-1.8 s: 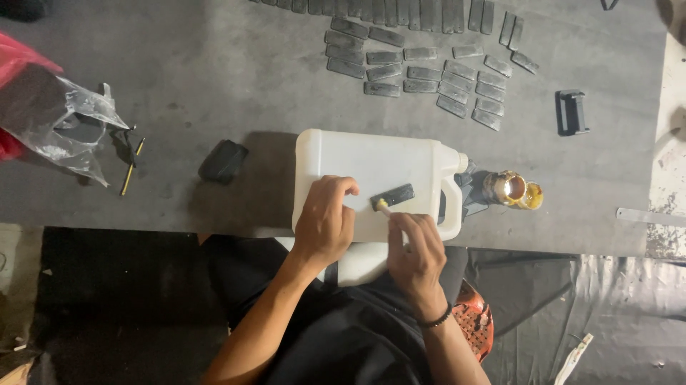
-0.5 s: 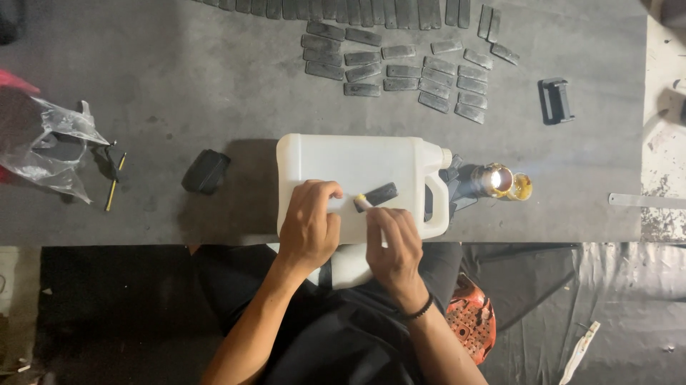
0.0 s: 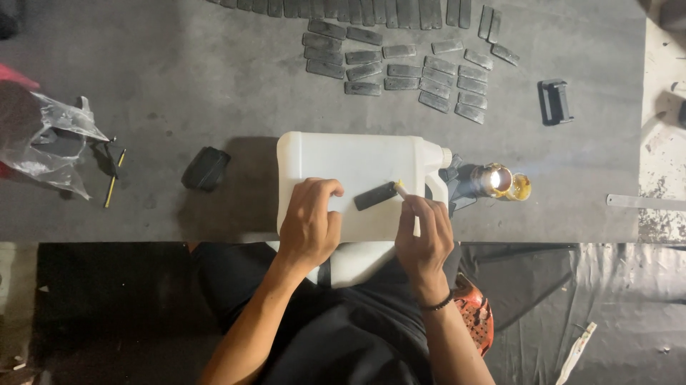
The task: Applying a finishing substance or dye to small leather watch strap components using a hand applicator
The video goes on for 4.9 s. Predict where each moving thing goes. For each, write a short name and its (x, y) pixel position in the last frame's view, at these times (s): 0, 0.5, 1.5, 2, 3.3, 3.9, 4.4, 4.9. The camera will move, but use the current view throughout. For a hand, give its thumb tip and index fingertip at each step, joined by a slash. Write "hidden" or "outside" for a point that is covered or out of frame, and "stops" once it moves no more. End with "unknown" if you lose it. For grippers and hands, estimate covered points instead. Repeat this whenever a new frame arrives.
white applicator with yellow tip: (403, 192) (384, 208) (405, 194) (408, 190) (449, 211) (461, 221) (472, 214) (491, 206)
black leather strip: (376, 196) (376, 196) (376, 196) (376, 196) (375, 197) (381, 198) (402, 192) (483, 110)
left hand: (324, 209)/(341, 194) (323, 210)/(341, 197) (325, 209)/(342, 195) (325, 210)/(342, 194) (347, 211)/(356, 192) (359, 213)/(375, 194) (386, 194)/(380, 176) (469, 107)/(464, 101)
right hand: (412, 200)/(406, 197) (393, 219)/(385, 219) (411, 201)/(407, 200) (418, 197)/(412, 194) (462, 220)/(463, 212) (472, 227)/(473, 222) (482, 221)/(478, 216) (500, 215)/(497, 211)

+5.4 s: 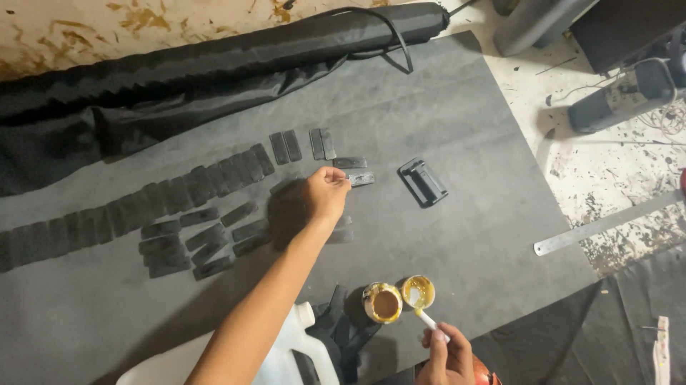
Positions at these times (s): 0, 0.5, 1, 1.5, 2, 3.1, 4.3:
white applicator with yellow tip: (431, 324) (433, 320) (374, 339) outside outside outside (400, 328)
left hand: (345, 184)/(343, 179) (335, 180)/(343, 176) (243, 303)/(257, 301) outside outside outside outside
right hand: (441, 332)/(441, 325) (444, 329)/(442, 324) (387, 349)/(388, 339) outside outside outside (411, 338)/(410, 335)

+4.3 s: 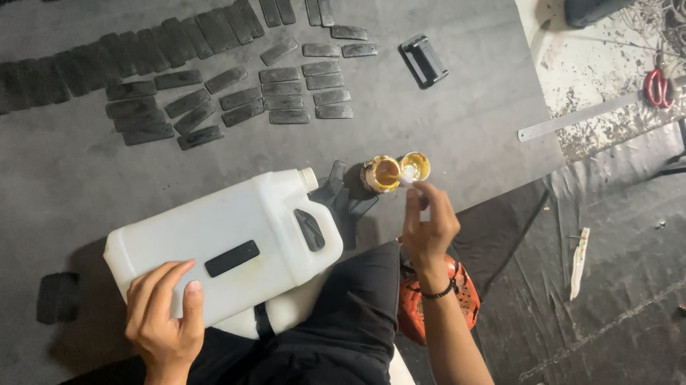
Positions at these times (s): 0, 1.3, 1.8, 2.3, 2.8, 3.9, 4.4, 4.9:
white applicator with yellow tip: (405, 181) (480, 191) (391, 203) (259, 264) (242, 269) (221, 274) (235, 264) (247, 269)
black leather strip: (232, 258) (232, 258) (232, 258) (231, 262) (232, 262) (215, 272) (203, 279) (204, 280)
left hand: (189, 282)/(190, 264) (191, 282)/(191, 266) (187, 288)/(183, 268) (208, 289)/(193, 279) (213, 284)/(199, 276) (176, 300)/(161, 264) (196, 290)/(184, 270) (203, 286)/(198, 280)
right hand: (415, 189)/(414, 185) (486, 202)/(496, 204) (394, 214)/(397, 200) (271, 264)/(265, 261) (248, 271)/(239, 266) (231, 280)/(220, 278) (248, 269)/(236, 266) (260, 276)/(248, 272)

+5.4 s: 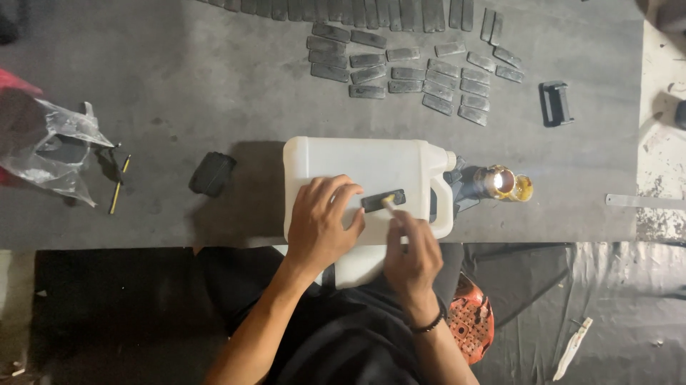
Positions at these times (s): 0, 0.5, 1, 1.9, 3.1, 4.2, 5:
white applicator with yellow tip: (392, 207) (409, 198) (402, 199) (412, 205) (374, 203) (380, 212) (400, 205)
left hand: (358, 210)/(361, 192) (357, 208)/(362, 186) (358, 208)/(363, 182) (358, 208)/(363, 181) (330, 215)/(343, 170) (358, 214)/(363, 172) (344, 214)/(358, 173)
right hand: (397, 220)/(392, 214) (416, 204)/(412, 196) (407, 204)/(401, 196) (422, 214)/(414, 207) (382, 208)/(372, 203) (387, 220)/(380, 214) (407, 215)/(403, 207)

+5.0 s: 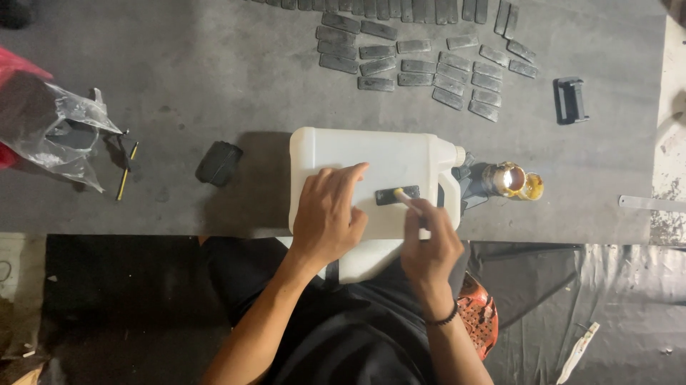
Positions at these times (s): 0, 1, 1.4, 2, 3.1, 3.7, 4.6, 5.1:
white applicator with yellow tip: (407, 201) (395, 206) (432, 207) (458, 213) (463, 200) (449, 202) (456, 192) (456, 192)
left hand: (350, 208)/(366, 166) (344, 212)/(361, 163) (342, 213)/(361, 164) (349, 217)/(366, 206) (375, 227)/(375, 206) (375, 228)/(375, 206) (378, 221)/(378, 201) (390, 204)/(387, 196)
right hand: (414, 211)/(411, 203) (401, 214)/(391, 206) (442, 219)/(434, 212) (468, 223)/(468, 213) (473, 207)/(472, 194) (457, 213)/(458, 203) (466, 200)/(463, 187) (466, 201)/(462, 188)

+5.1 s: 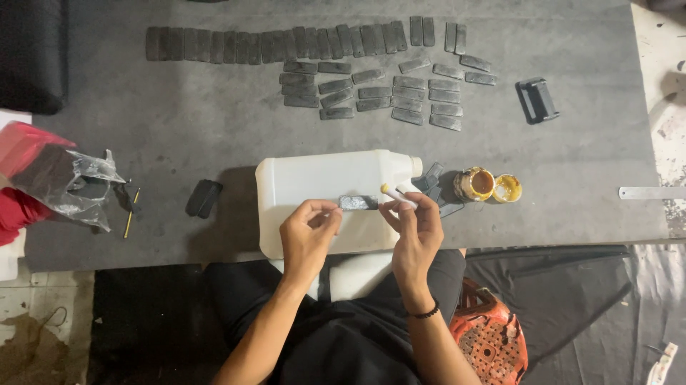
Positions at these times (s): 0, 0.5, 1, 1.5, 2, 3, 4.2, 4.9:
white applicator with yellow tip: (398, 197) (404, 196) (414, 195) (470, 198) (481, 202) (407, 188) (395, 213) (507, 199)
black leather strip: (358, 202) (344, 190) (378, 112) (479, 86) (486, 82) (479, 86) stops
black leather strip: hidden hidden hidden hidden hidden hidden (287, 199) (354, 197)
left hand: (339, 215)/(338, 209) (324, 199)/(315, 194) (362, 112)/(354, 113) (467, 86)/(460, 85) (466, 81)/(472, 80) (355, 180)/(349, 200) (273, 212)/(265, 199) (332, 205)/(328, 190)
right hand: (406, 204)/(404, 193) (413, 203)/(412, 193) (424, 205)/(421, 198) (480, 207)/(477, 200) (490, 209)/(487, 203) (416, 196)/(413, 190) (406, 223)/(402, 215) (514, 206)/(514, 202)

